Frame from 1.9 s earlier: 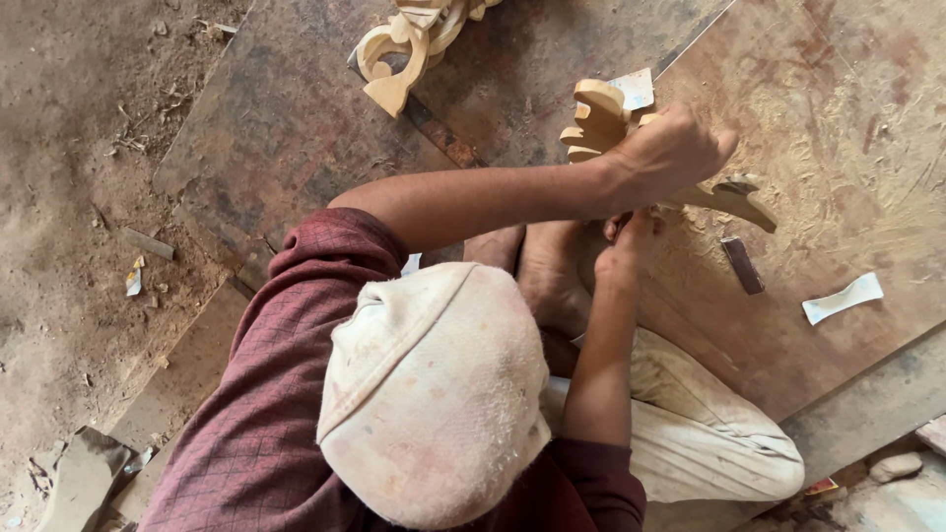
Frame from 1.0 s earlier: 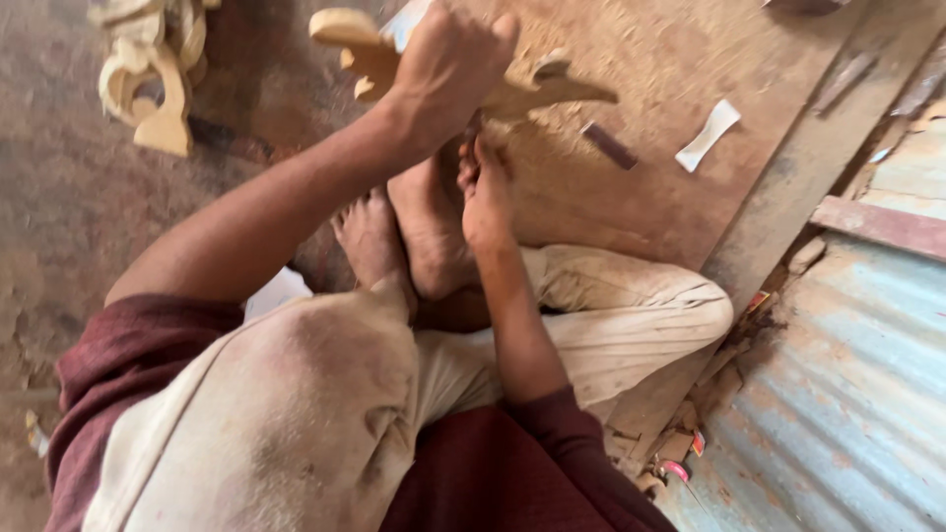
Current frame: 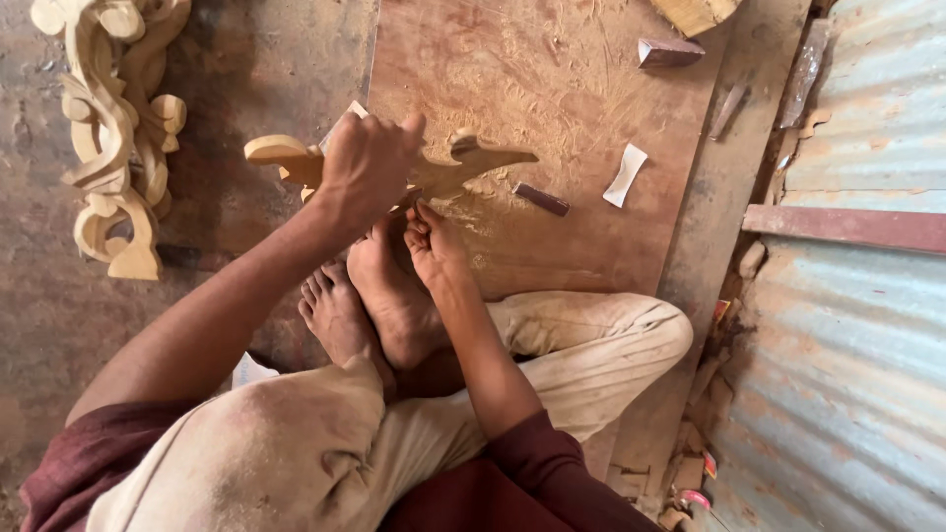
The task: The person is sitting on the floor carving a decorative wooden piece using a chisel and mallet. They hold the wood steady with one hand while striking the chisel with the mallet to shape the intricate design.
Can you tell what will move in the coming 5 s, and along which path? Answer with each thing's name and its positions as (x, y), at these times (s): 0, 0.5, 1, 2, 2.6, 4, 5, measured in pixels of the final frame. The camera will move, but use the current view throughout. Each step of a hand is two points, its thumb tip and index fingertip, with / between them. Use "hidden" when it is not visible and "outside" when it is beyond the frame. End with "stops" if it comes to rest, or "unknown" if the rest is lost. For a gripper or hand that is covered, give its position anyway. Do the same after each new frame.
left hand: (411, 159)/(396, 144) (413, 158)/(402, 145) (406, 168)/(401, 141) (400, 160)/(397, 146) (425, 184)/(393, 149) (419, 184)/(401, 142) (412, 166)/(400, 129)

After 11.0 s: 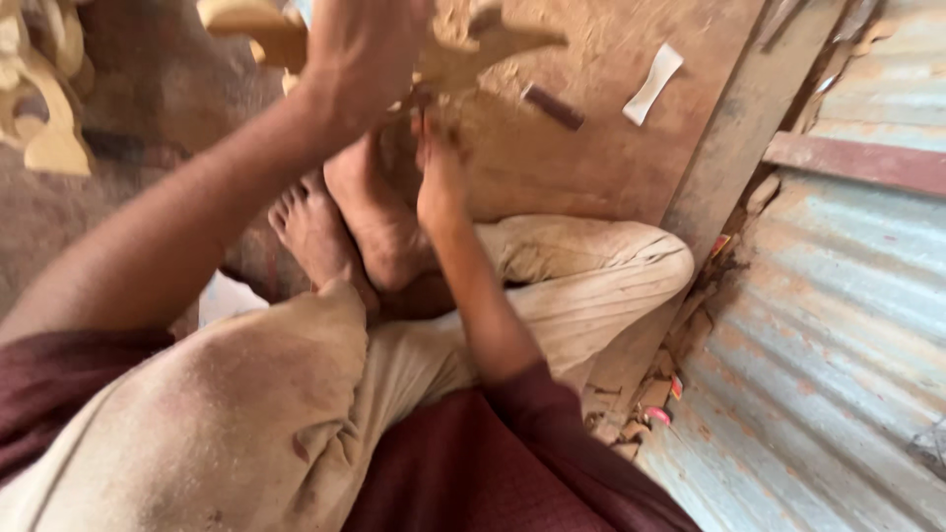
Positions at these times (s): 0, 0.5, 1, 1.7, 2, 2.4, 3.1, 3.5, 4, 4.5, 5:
flat carved wooden ornament: (436, 66) (438, 64) (437, 65) (432, 64) (434, 62) (435, 66) (451, 74) (447, 75) (460, 65) (462, 67) (456, 73)
left hand: (396, 30)/(405, 6) (393, 24)/outside (402, 24)/(406, 5) (405, 31)/(397, 18) (410, 29)/(404, 13) (405, 38)/(402, 15) (426, 37)/(419, 8) (421, 31)/(424, 10) (454, 12)/outside (501, 44)/outside (432, 33)/(426, 26)
right hand: (431, 110)/(427, 120) (427, 101)/(423, 112) (427, 111)/(422, 118) (417, 103)/(417, 107) (415, 105)/(413, 109) (413, 105)/(407, 109) (433, 111)/(426, 131) (439, 127)/(438, 134) (437, 98)/(432, 111) (433, 104)/(427, 120) (435, 125)/(430, 143)

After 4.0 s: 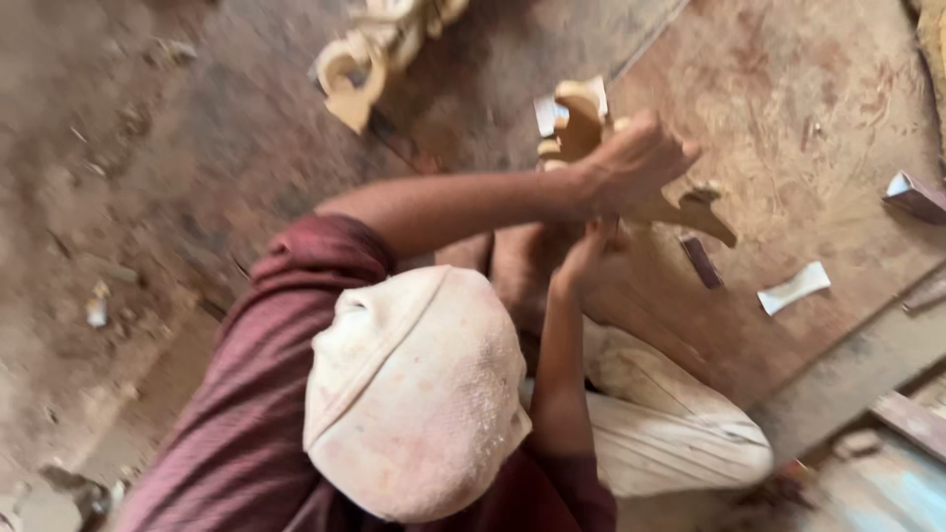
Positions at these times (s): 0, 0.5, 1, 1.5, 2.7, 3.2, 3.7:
left hand: (661, 166)/(659, 145) (686, 205)/(667, 151) (632, 171)/(631, 164) (677, 176)/(667, 142) (624, 186)/(651, 170) unknown
right hand: (609, 216)/(595, 223) (600, 218)/(586, 226) (595, 234)/(581, 244) (600, 200)/(597, 224) (604, 223)/(587, 242) (603, 225)/(590, 243) (595, 226)/(578, 248)

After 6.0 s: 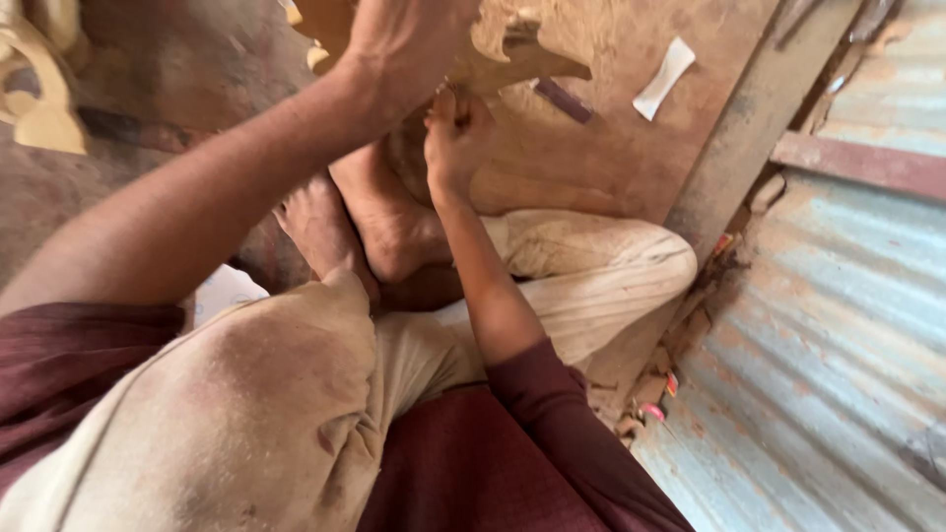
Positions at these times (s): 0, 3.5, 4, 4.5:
thin dark sanding stick: (448, 92) (452, 109) (504, 148) (513, 162)
right hand: (445, 102)/(443, 139) (446, 106)/(455, 141) (499, 172)/(501, 202) (508, 177)/(509, 206)

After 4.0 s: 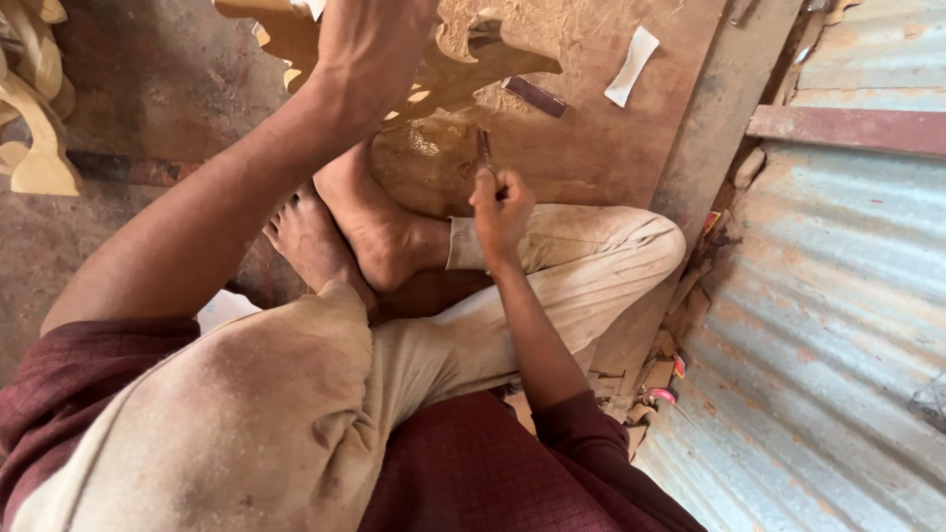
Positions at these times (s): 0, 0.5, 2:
flat carved wooden ornament: hidden (426, 71) (434, 110)
right hand: (483, 174)/(488, 202) (492, 178)/(496, 206) (490, 180)/(509, 170)

